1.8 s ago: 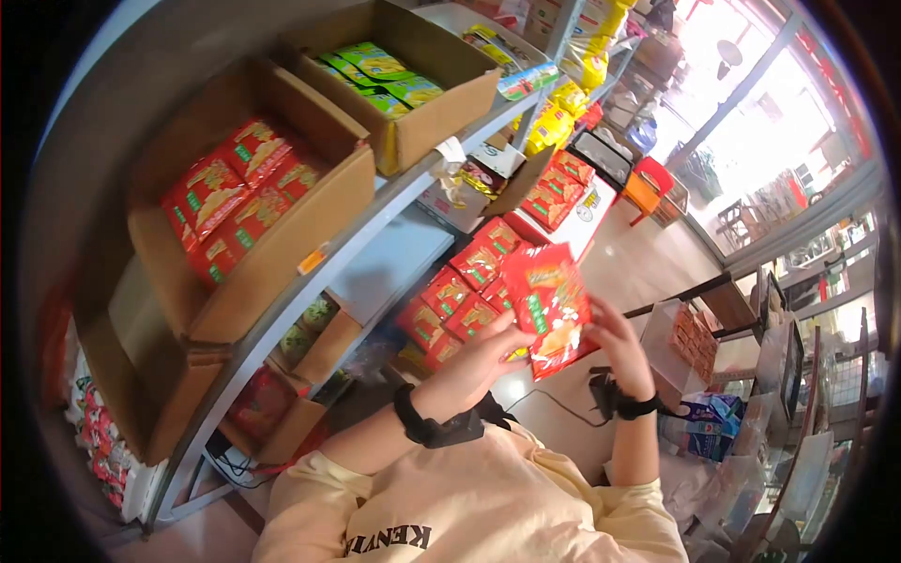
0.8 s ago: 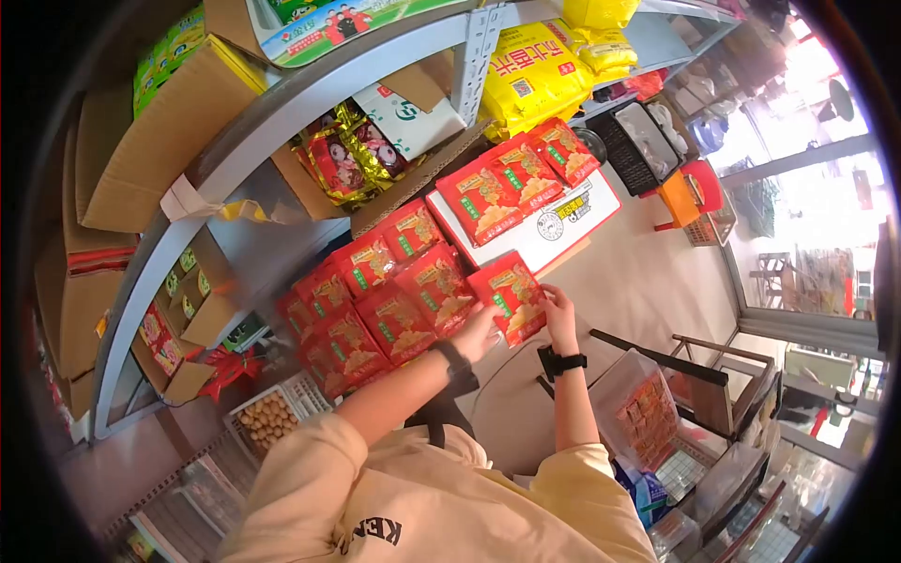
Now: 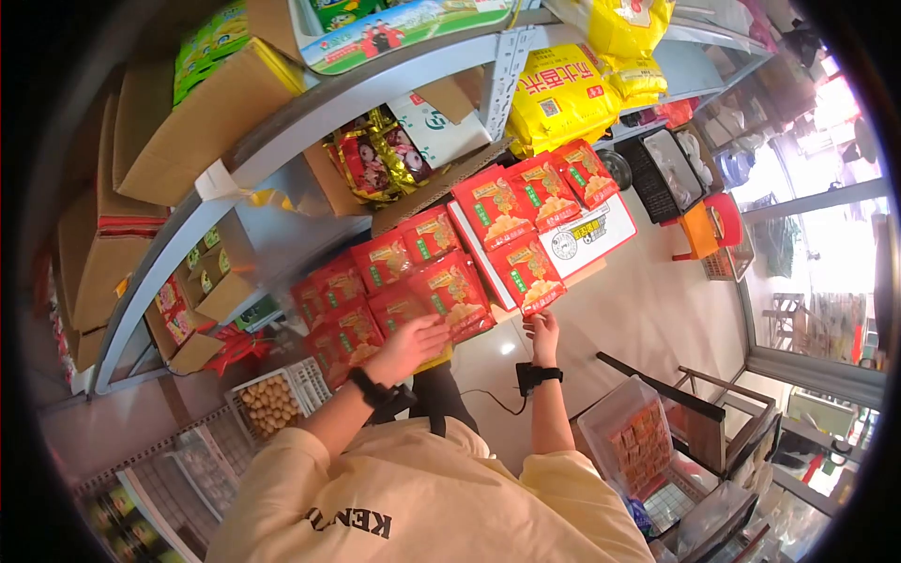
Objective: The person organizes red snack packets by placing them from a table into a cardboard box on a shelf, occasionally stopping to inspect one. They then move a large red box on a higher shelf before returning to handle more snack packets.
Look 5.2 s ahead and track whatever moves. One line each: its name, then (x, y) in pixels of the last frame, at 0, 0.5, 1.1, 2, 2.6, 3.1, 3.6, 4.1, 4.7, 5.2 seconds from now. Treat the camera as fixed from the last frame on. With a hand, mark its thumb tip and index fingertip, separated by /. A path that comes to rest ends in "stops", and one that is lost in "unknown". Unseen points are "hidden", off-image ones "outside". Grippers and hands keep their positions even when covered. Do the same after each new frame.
red snack packet: (116, 231) (116, 231) (116, 231) (116, 231) (108, 237) (110, 214) hidden (188, 449) (447, 542) (573, 532)
left hand: (427, 320)/(439, 319) (270, 330)/(287, 313) (87, 390)/(95, 361) (103, 228)/(115, 210) (93, 231)/(107, 220) (86, 207)/(98, 195) unknown
right hand: (534, 314)/(534, 309) (525, 318)/(541, 313) (118, 363)/(118, 349) (115, 236)/(124, 225) (104, 239)/(122, 212) (115, 195)/(122, 187) unknown

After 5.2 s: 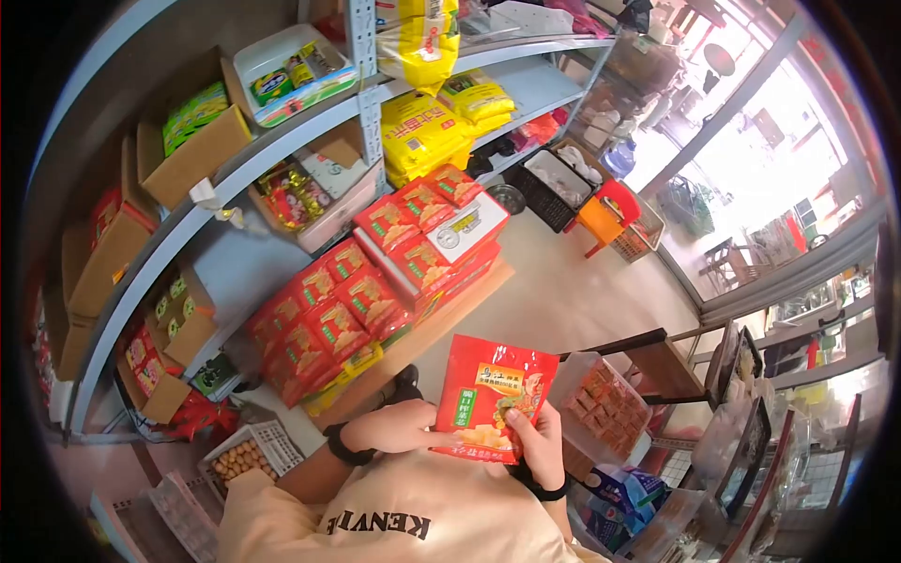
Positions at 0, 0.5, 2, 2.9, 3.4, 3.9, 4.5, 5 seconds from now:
red snack packet: (493, 400) (534, 248) (459, 240) stops
left hand: (456, 440)/(446, 432) (505, 251)/(510, 255) (451, 241)/(445, 249) (324, 492)/(312, 486) outside outside (142, 446)/(137, 439) (71, 343)/(73, 326)
right hand: (509, 414)/(506, 400) (552, 253)/(547, 245) (473, 240)/(461, 229) (408, 297)/(401, 296) (307, 406)/(302, 406) (198, 399)/(195, 401) (238, 325)/(237, 329) (136, 304)/(136, 297)

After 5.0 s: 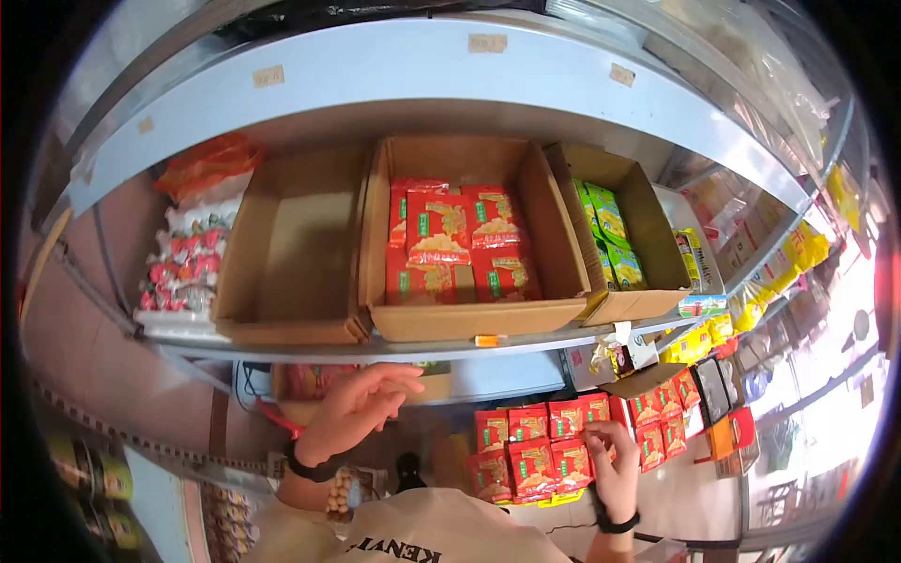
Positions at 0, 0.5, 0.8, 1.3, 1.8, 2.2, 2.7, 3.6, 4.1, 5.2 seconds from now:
red snack packet: (438, 228) (438, 228) (438, 228) (450, 250) (466, 209) (519, 433) outside (723, 526) (741, 455) (687, 427)
left hand: (401, 399)/(416, 374) (458, 171)/(464, 173) (447, 211)/(439, 210) (451, 222)/(446, 217) (450, 175)/(461, 172) (490, 394)/(517, 367) outside (722, 517)/(709, 524) (740, 468)/(739, 455) (662, 480)/(652, 480)
right hand: (594, 439)/(592, 429) (457, 169)/(465, 179) (454, 219)/(458, 223) (454, 234)/(460, 245) (478, 208)/(490, 233) (559, 451)/(543, 427) outside (730, 542)/(731, 531) (749, 464)/(746, 456) (699, 428)/(704, 423)

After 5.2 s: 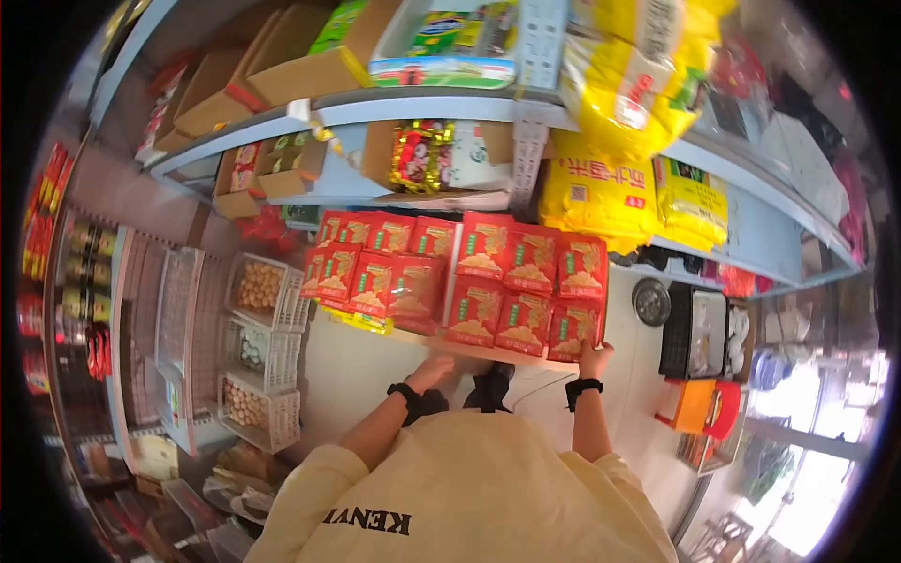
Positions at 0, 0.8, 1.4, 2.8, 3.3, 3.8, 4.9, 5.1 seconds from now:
red snack packet: (283, 43) (283, 43) (283, 43) (283, 43) (283, 43) (282, 42) (148, 114) (188, 172)
left hand: (453, 363)/(455, 359) (234, 406)/(232, 392) (198, 396)/(196, 387) (127, 163)/(134, 144) (222, 22)/(245, 20) (262, 34)/(275, 36) (123, 122)/(123, 123) (153, 172)/(162, 168)
right hand: (586, 341)/(603, 341) (323, 355)/(323, 345) (237, 313)/(237, 302) (150, 152)/(149, 147) (245, 23)/(260, 25) (281, 43)/(287, 46) (144, 113)/(163, 96) (190, 182)/(213, 173)

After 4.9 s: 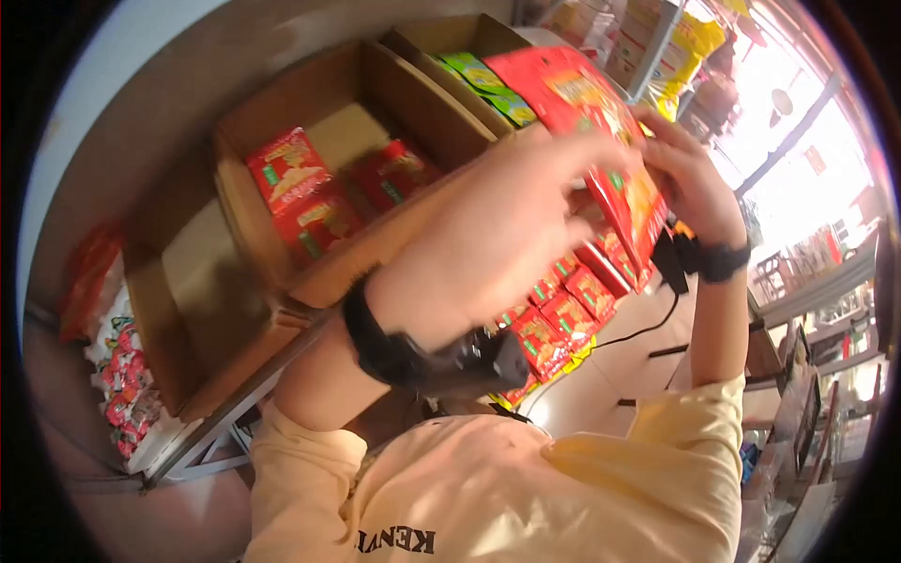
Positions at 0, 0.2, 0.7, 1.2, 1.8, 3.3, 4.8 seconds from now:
red snack packet: (591, 148) (631, 243) (641, 301) (634, 259) stops
red snack packet: (397, 175) (397, 175) (397, 175) (397, 175) (397, 175) (397, 175) (573, 264)
left hand: (597, 149)/(629, 146) (632, 268)/(641, 247) (649, 301)/(642, 301) (638, 268)/(638, 269) (621, 287)/(624, 292) (374, 108)/(345, 138) (536, 307)/(539, 289)
right hand: (638, 136)/(615, 116) (661, 238)/(653, 221) (649, 301)/(645, 295) (641, 263)/(645, 245) (650, 282)/(656, 266) (395, 140)/(402, 137) (633, 218)/(622, 215)

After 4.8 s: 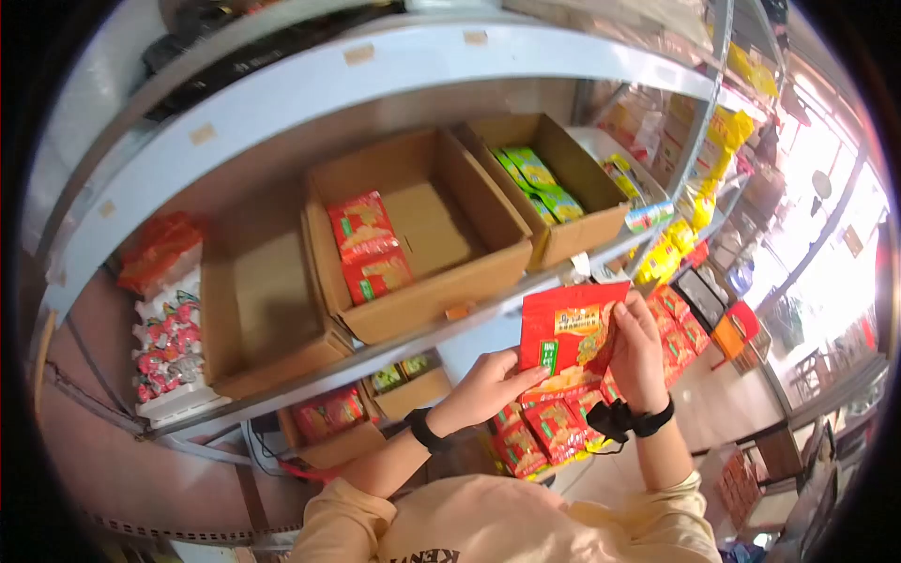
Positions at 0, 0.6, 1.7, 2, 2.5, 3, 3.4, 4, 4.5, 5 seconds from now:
red snack packet: (570, 339) (627, 441) (683, 343) stops
red snack packet: (377, 276) (377, 276) (377, 276) (377, 276) (377, 276) (377, 276) (378, 265) (379, 245) (380, 226) (518, 388)
left hand: (537, 372)/(544, 359) (613, 454)/(615, 446) (689, 361)/(686, 364) (661, 375)/(663, 378) (517, 388)/(524, 385) (379, 300)/(396, 270) (401, 269)/(406, 266) (409, 276)/(407, 274) (371, 238)/(363, 233) (481, 408)/(480, 374)
right hand: (622, 303)/(613, 300) (643, 458)/(639, 454) (688, 352)/(696, 344) (688, 355)/(703, 346) (626, 400)/(628, 390) (472, 284)/(464, 266) (395, 264)/(403, 255) (390, 273)/(400, 274) (386, 217)/(392, 213) (542, 441)/(536, 412)

